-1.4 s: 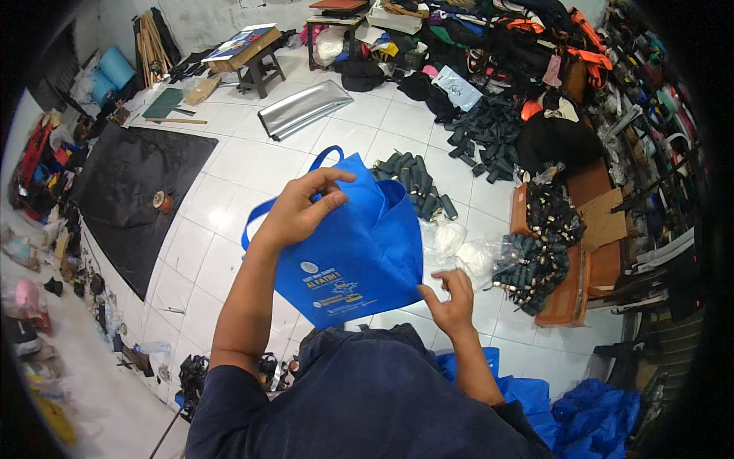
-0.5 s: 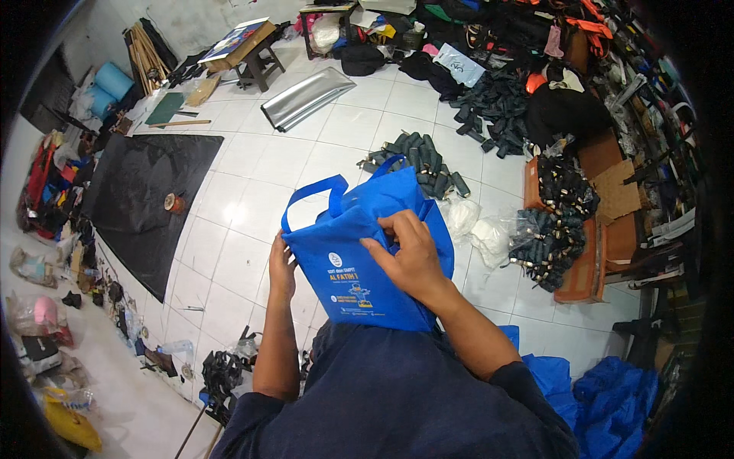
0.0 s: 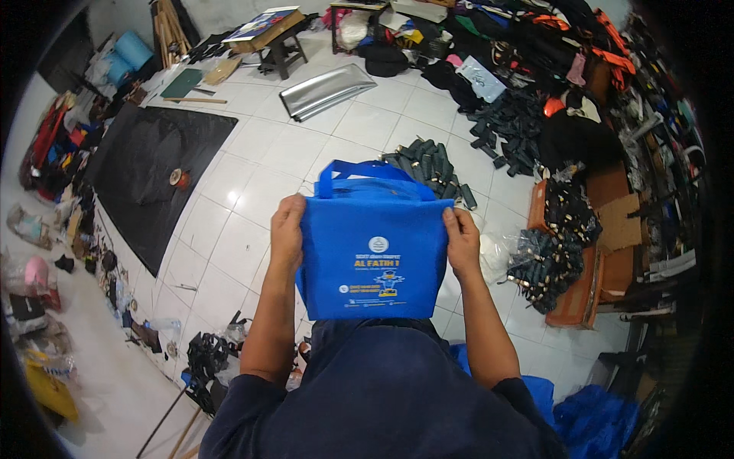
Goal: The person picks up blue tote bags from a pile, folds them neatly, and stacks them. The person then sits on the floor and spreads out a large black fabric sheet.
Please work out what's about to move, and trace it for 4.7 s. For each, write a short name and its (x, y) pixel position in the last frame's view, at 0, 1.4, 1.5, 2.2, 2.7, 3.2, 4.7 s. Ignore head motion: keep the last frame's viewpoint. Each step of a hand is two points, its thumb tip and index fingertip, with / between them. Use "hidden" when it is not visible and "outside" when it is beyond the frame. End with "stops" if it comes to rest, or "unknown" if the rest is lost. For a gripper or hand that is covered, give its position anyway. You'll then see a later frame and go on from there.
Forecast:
blue printed tote bag: (374, 252) (383, 254) (383, 253) (382, 224) (388, 203) (354, 204) (376, 236)
left hand: (296, 199)/(308, 201) (307, 205)/(315, 197) (304, 206)/(313, 198) (279, 204)/(294, 184) (284, 184)/(291, 174) (313, 201)/(298, 177) (318, 255)/(319, 241)
right hand: (446, 212)/(443, 213) (437, 237)/(447, 209) (432, 240)/(444, 208) (388, 269)/(391, 244) (395, 316)/(389, 315) (393, 285)/(395, 277) (383, 205)/(382, 186)

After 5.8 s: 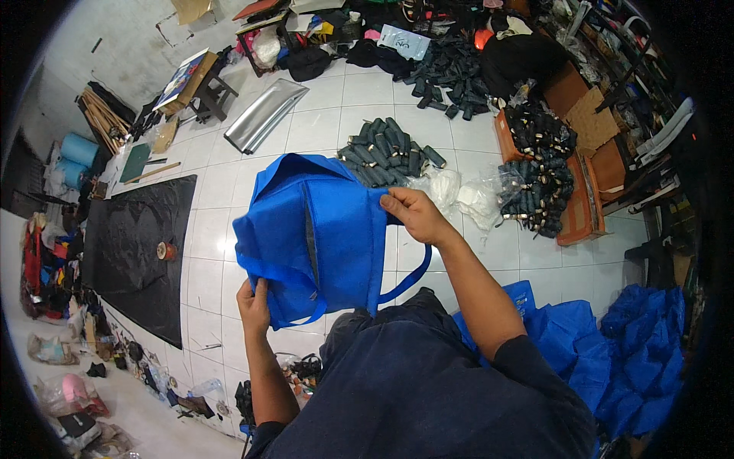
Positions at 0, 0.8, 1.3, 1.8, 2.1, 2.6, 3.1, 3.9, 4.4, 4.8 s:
blue printed tote bag: (315, 239) (320, 236) (318, 246) (372, 257) (344, 243) (312, 213) (386, 194) (506, 291) (560, 315) (542, 389)
left hand: (263, 276)/(271, 277) (264, 248)/(278, 244) (282, 264)/(280, 261) (331, 267)/(322, 263) (323, 206)/(326, 196) (244, 240)/(254, 249) (338, 222)/(370, 215) (444, 298)/(448, 289) (481, 263)/(513, 210) (509, 335)/(537, 330)
right hand: (381, 202)/(377, 204) (376, 215)/(375, 210) (377, 196)/(368, 201) (365, 210)/(364, 207) (343, 179)/(345, 187) (319, 140)/(323, 143) (476, 96)/(468, 103) (604, 270)/(598, 278) (576, 347)/(580, 341) (566, 415)/(577, 407)

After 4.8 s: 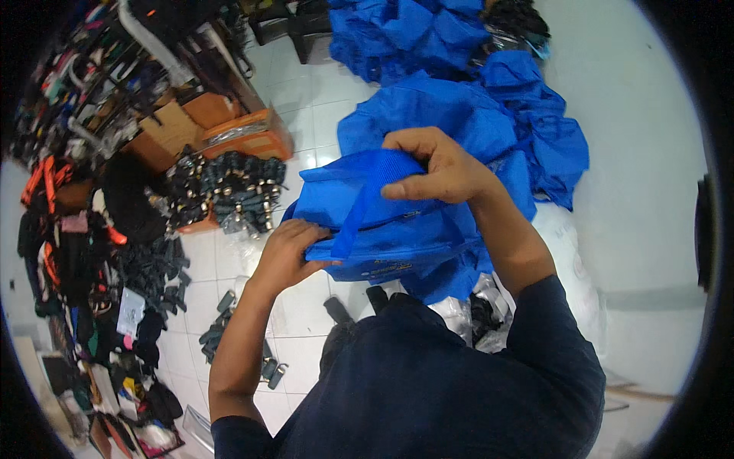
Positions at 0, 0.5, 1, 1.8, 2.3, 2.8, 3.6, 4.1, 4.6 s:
blue printed tote bag: (378, 224) (360, 230) (326, 251) (344, 241) (348, 248) (346, 241) (334, 227) (316, 244) (324, 239)
left hand: (336, 266)/(328, 234) (311, 259)/(303, 247) (287, 305)/(280, 275) (314, 306)/(317, 286) (323, 309)/(328, 288) (321, 307)/(327, 288) (323, 300)/(319, 283) (329, 298)/(321, 284) (338, 311)/(333, 298)
right hand: (389, 204)/(384, 183) (427, 250)/(414, 203) (392, 254)/(385, 229) (373, 254)/(367, 254) (395, 237)/(371, 244) (387, 239)/(376, 242) (386, 270)/(362, 246) (378, 269)/(360, 262) (308, 159)/(305, 176)

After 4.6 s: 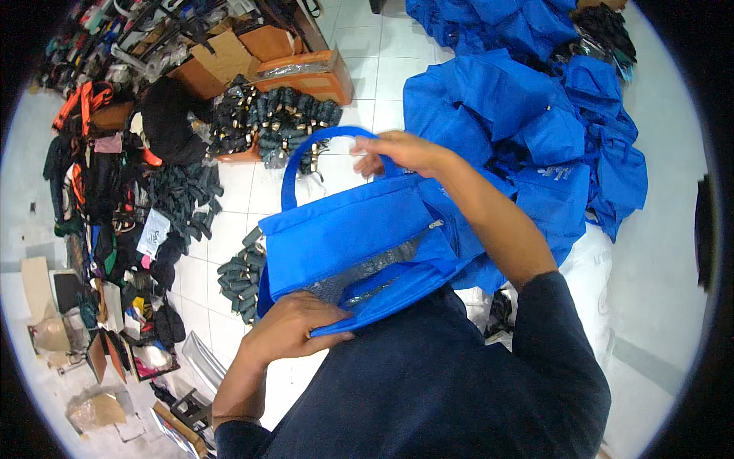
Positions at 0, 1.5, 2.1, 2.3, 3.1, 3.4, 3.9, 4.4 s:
blue printed tote bag: (356, 252) (334, 260) (347, 257) (346, 263) (306, 283) (303, 286) (275, 282) hidden
left hand: (348, 341)/(347, 323) (318, 294)/(311, 278) (309, 294)/(316, 274) (286, 277)/(289, 258) (239, 288)/(227, 279) (240, 303)/(231, 280) (235, 282)/(231, 270) unknown
right hand: (359, 144)/(353, 156) (377, 241)/(364, 230) (380, 279)/(365, 253) (404, 204)/(391, 180) (315, 229)/(302, 203) (292, 237)/(288, 223) (232, 225)/(210, 177) (285, 214)/(270, 154)

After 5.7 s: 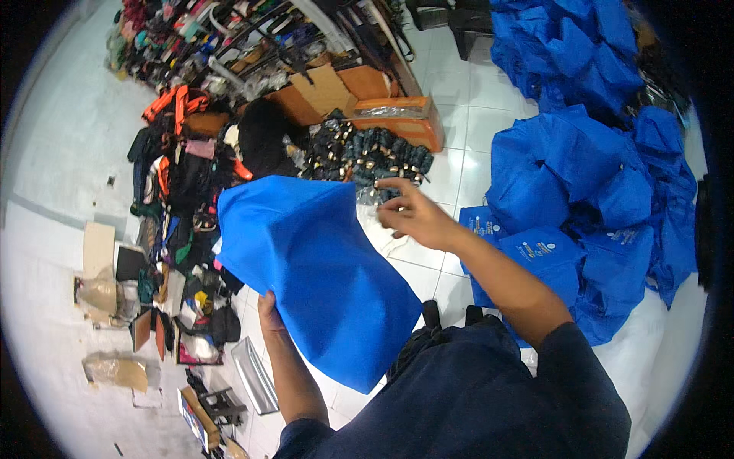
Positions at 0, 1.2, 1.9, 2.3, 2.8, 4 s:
blue printed tote bag: (315, 273) (363, 229) (326, 229) (348, 221) (384, 223) (408, 232)
left hand: (274, 297)/(281, 273) (322, 254)/(307, 235) (289, 261)/(282, 248) (316, 271)/(294, 249) (360, 266)/(349, 256) (381, 214)/(379, 206)
right hand: (381, 218)/(380, 189) (426, 224)/(397, 229) (406, 293)/(407, 268) (395, 213)/(400, 189) (434, 248)/(445, 221) (495, 236)/(506, 230)

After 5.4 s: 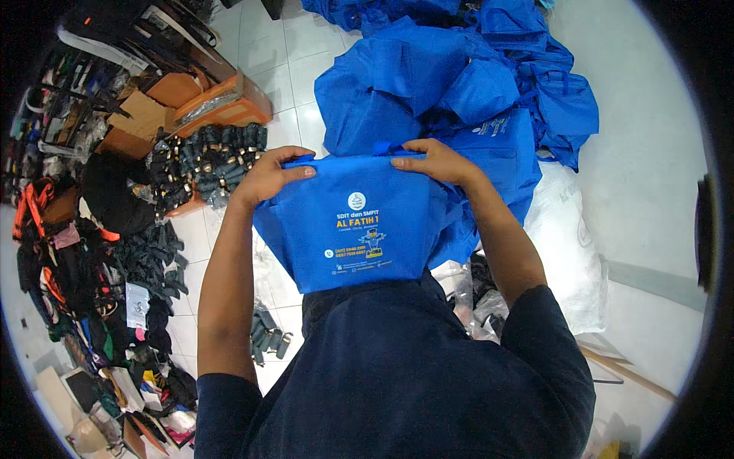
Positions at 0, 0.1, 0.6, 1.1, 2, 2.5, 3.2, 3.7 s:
blue printed tote bag: (356, 224) (357, 222) (367, 168) (503, 16) (530, 65) stops
left hand: (314, 174)/(314, 158) (320, 168)/(318, 153) (268, 160)/(253, 139) (309, 342)/(304, 344) (271, 279)/(270, 272) outside outside (346, 321)/(338, 314)
right hand: (398, 167)/(404, 149) (404, 166)/(407, 148) (438, 123)/(440, 99) outside/(570, 1) (344, 248)/(340, 238) (379, 295)/(384, 285) (458, 222)/(459, 220) (553, 102)/(557, 108)

